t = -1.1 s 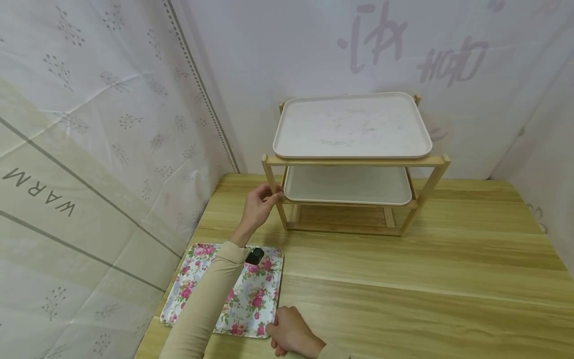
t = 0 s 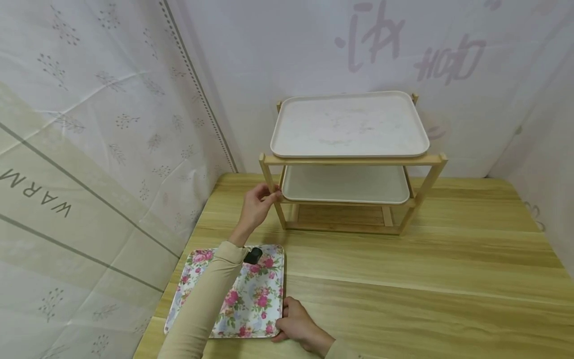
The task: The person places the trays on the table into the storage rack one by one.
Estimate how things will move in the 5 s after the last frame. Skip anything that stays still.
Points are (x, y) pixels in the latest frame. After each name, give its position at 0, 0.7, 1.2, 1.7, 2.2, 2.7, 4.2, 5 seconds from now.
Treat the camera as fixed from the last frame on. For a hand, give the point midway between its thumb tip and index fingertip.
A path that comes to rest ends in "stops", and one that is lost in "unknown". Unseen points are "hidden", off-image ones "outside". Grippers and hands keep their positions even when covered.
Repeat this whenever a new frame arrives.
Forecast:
floral patterned tray: (232, 291) (236, 293) (240, 295) (244, 297) (252, 297) (264, 296) (314, 280) (337, 270)
right hand: (267, 321) (275, 320) (280, 318) (286, 317) (296, 314) (308, 311) (363, 297) (385, 294)

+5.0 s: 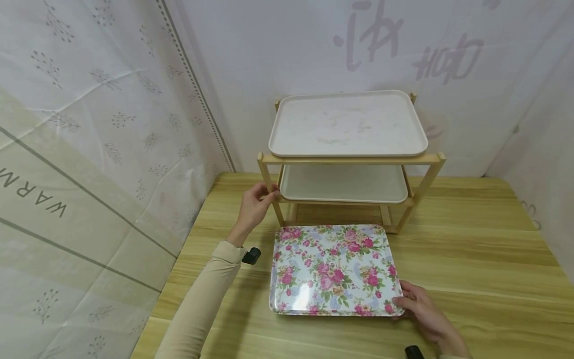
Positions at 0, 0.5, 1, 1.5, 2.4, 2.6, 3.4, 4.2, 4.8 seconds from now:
floral patterned tray: (335, 269) (339, 258) (338, 248) (340, 236) (341, 225) (341, 224) (342, 223) (341, 219) (340, 218)
right hand: (383, 293) (387, 285) (383, 275) (383, 264) (386, 250) (385, 249) (374, 253) (372, 243) (372, 237)

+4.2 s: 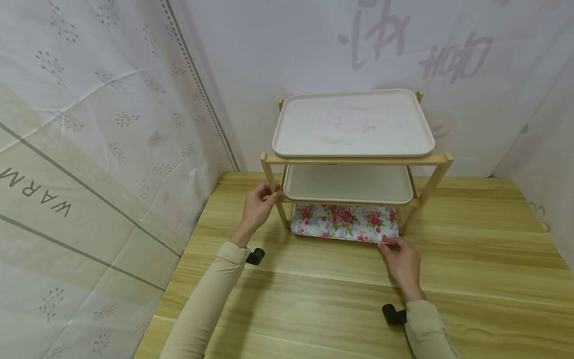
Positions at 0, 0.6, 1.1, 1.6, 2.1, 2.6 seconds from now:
right hand: (377, 244) (376, 237) (375, 232) (375, 229) stops

